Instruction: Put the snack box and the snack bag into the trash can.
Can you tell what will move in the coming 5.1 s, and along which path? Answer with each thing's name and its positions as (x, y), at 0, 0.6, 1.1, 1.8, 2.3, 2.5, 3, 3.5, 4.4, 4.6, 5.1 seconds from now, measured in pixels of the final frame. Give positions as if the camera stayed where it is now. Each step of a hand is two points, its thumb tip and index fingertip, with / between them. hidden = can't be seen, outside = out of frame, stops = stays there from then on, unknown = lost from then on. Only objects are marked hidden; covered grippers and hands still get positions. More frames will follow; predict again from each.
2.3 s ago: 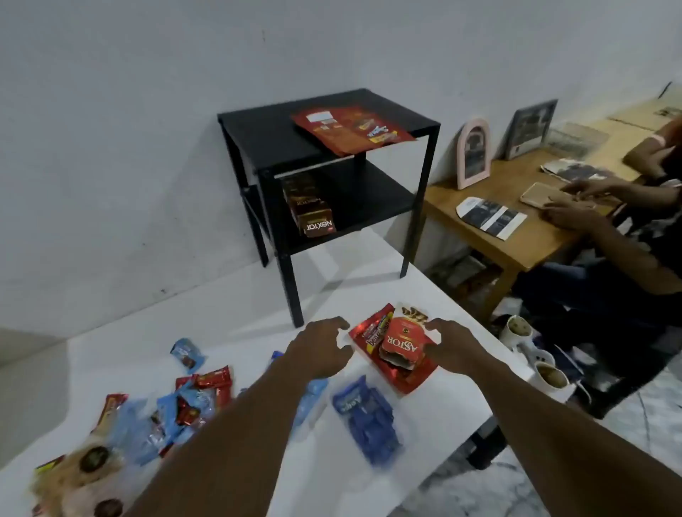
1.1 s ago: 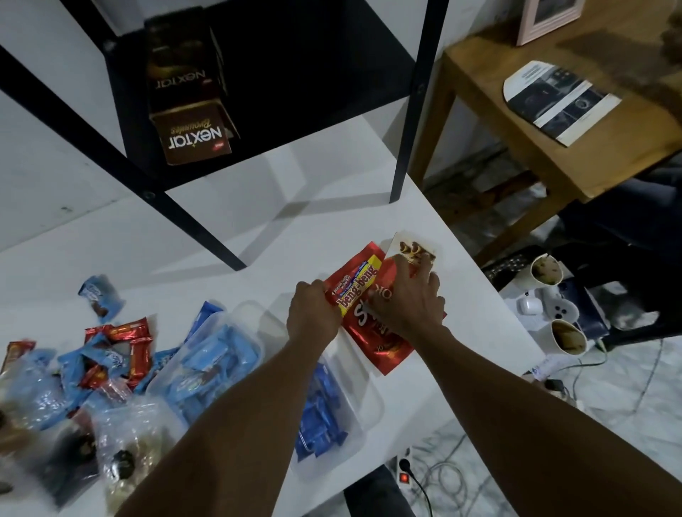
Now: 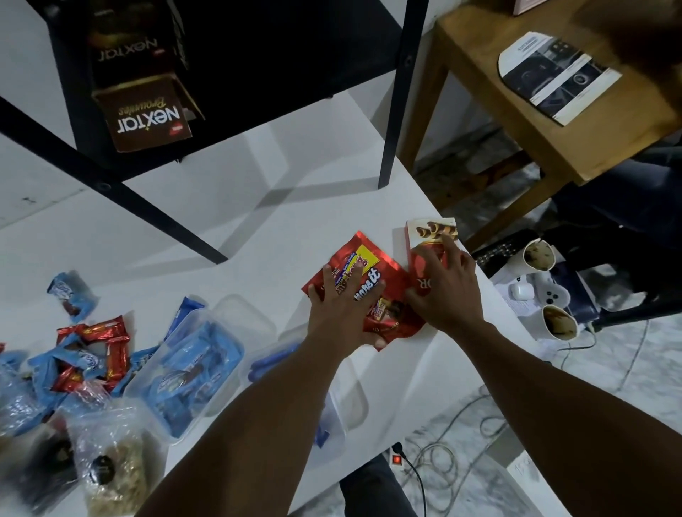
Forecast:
red Astor snack box: (430, 254) (434, 240) (403, 220) outside outside outside outside outside hidden hidden hidden
red Beng-Beng snack bag: (364, 288) (368, 289) (326, 286) outside outside outside outside outside outside outside hidden
left hand: (386, 341)/(379, 277) (369, 327)/(376, 290) (328, 316)/(334, 270) outside outside outside outside outside outside outside outside
right hand: (405, 289)/(418, 252) (403, 278)/(421, 234) (373, 273)/(385, 216) outside outside outside outside outside outside outside outside

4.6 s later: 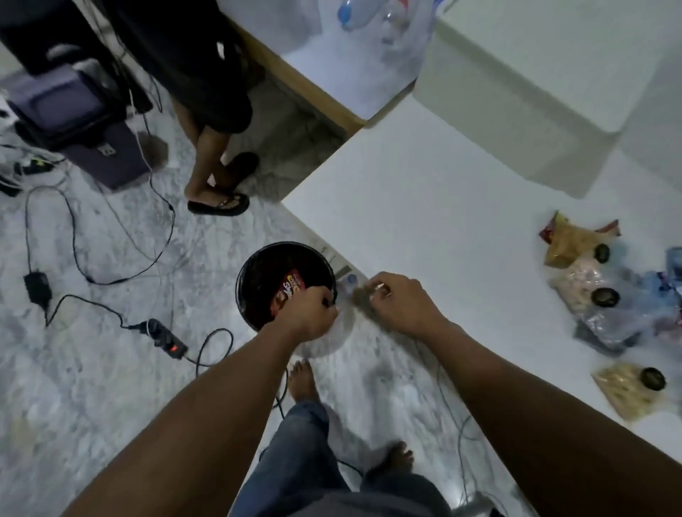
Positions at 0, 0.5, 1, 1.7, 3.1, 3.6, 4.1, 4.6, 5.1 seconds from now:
left hand: (335, 308)/(332, 307) outside/(665, 376) outside outside outside outside outside outside outside
right hand: (380, 291)/(366, 290) outside outside outside outside outside outside outside outside

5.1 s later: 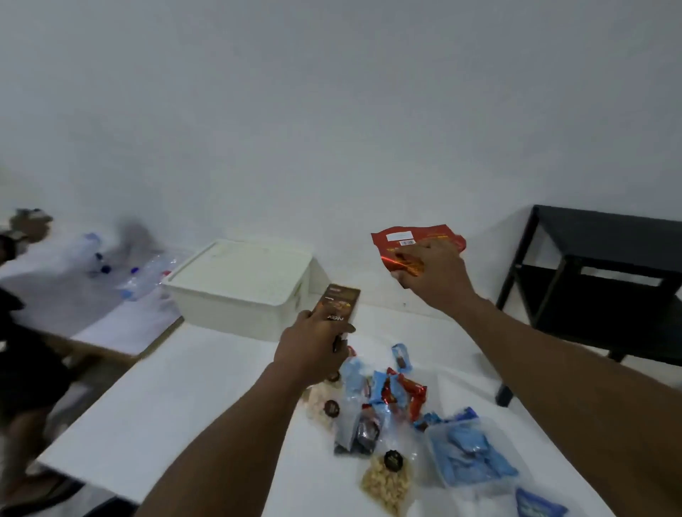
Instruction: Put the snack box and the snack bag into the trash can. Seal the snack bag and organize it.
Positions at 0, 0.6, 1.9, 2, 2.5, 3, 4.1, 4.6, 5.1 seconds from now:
red-orange snack bag with white label: (416, 245) (106, 440) outside outside outside hidden hidden hidden hidden
brown Nextar snack box: (338, 307) outside outside outside hidden hidden hidden hidden hidden
clear pouch of pink round snacks: (328, 406) (328, 406) (328, 406) (328, 406) (328, 406) hidden (337, 413) (335, 376) (347, 284)
left hand: (343, 342)/(353, 328) outside outside outside outside/(9, 502) (179, 406)/(184, 380) (331, 401)/(340, 384) (334, 351)/(325, 354) (339, 251)/(337, 257)
right hand: (392, 275)/(398, 252) (62, 489)/(60, 461) outside outside (18, 506)/(24, 499) (218, 395)/(223, 384) (341, 427)/(348, 422) (356, 357)/(355, 361) (360, 255)/(356, 261)

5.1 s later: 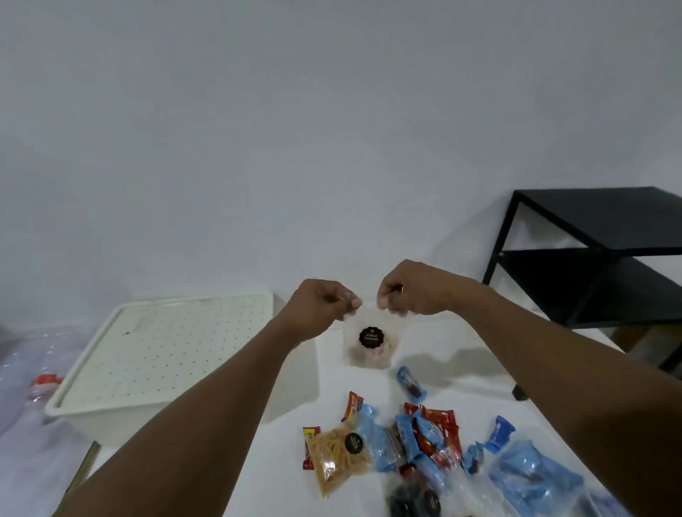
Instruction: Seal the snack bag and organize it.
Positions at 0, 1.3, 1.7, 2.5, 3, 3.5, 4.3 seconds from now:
clear pouch of pink round snacks: (371, 338) (352, 302) (349, 308) (345, 307) (333, 309) (341, 307) (344, 319)
left hand: (359, 302)/(354, 309) (334, 253)/(330, 260) (329, 269)/(322, 269) (334, 255)/(328, 268) (319, 256)/(320, 270) (324, 265)/(324, 270) (339, 277)/(332, 285)
right hand: (386, 300)/(382, 308) (372, 252)/(379, 263) (357, 262)/(361, 270) (363, 252)/(365, 265) (366, 264)/(367, 273) (359, 263)/(360, 269) (361, 268)/(366, 279)

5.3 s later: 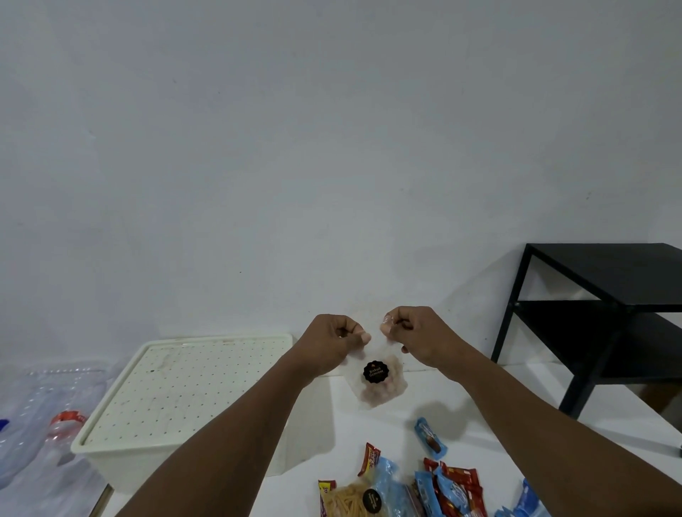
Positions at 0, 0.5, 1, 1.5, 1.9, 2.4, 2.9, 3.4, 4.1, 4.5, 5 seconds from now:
clear pouch of pink round snacks: (375, 371) (372, 374) (376, 365) (378, 377) (384, 385) (387, 381) (378, 372) (375, 371) (394, 370) (385, 369) (385, 368)
left hand: (370, 334)/(365, 340) (372, 339)/(365, 344) (356, 334)/(345, 345) (368, 340)/(360, 359) (378, 347)/(373, 358) (370, 344)/(371, 356) (369, 345)/(368, 361) (370, 341)/(369, 355) (369, 335)/(362, 346) (374, 328)/(371, 335) (370, 330)/(362, 336)
right hand: (382, 325)/(384, 331) (376, 331)/(378, 340) (384, 322)/(387, 331) (376, 337)/(383, 339) (380, 329)/(379, 333) (385, 340)/(381, 327) (386, 341)/(383, 327) (389, 322)/(394, 312) (393, 324)/(395, 337) (388, 323)/(390, 335) (403, 322)/(398, 334)

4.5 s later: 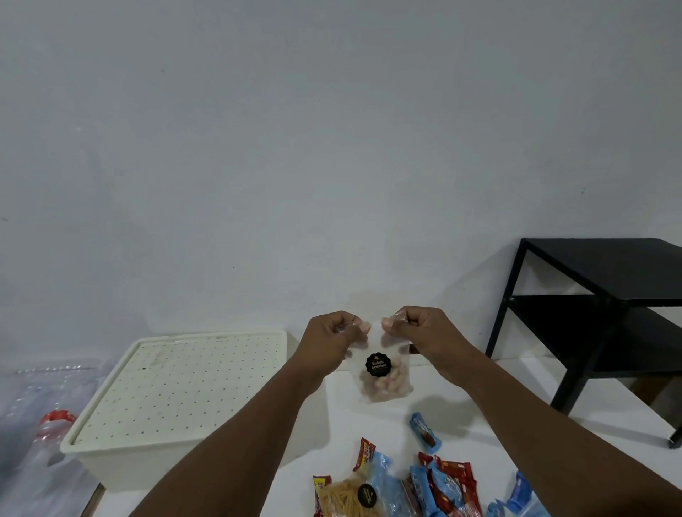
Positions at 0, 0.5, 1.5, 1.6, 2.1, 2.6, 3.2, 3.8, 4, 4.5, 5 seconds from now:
clear pouch of pink round snacks: (380, 365) (379, 364) (386, 384) (392, 386) (395, 369) (400, 367) (395, 365) (395, 365) (395, 365) (395, 365) hidden
clear pouch of yellow stick snacks: (352, 497) (352, 497) (352, 497) (352, 497) (352, 497) (352, 497) (352, 497) (361, 511) (362, 497) (376, 428) (397, 402)
left hand: (369, 325)/(366, 332) (364, 326)/(357, 332) (374, 326)/(372, 351) (376, 336)/(371, 354) (364, 343)/(370, 339) (381, 340)/(383, 340) (377, 360)/(377, 348) (388, 459)/(385, 452) (381, 449)/(384, 453) (377, 386)/(372, 391) (389, 356)/(386, 363)
right hand: (383, 319)/(385, 331) (398, 318)/(393, 330) (389, 340)/(395, 343) (387, 339)/(392, 341) (410, 336)/(408, 338) (421, 346)/(420, 338) (410, 350)/(416, 339) (412, 476)/(406, 480) (403, 480)/(403, 486) (395, 400)/(395, 403) (414, 368)/(421, 374)

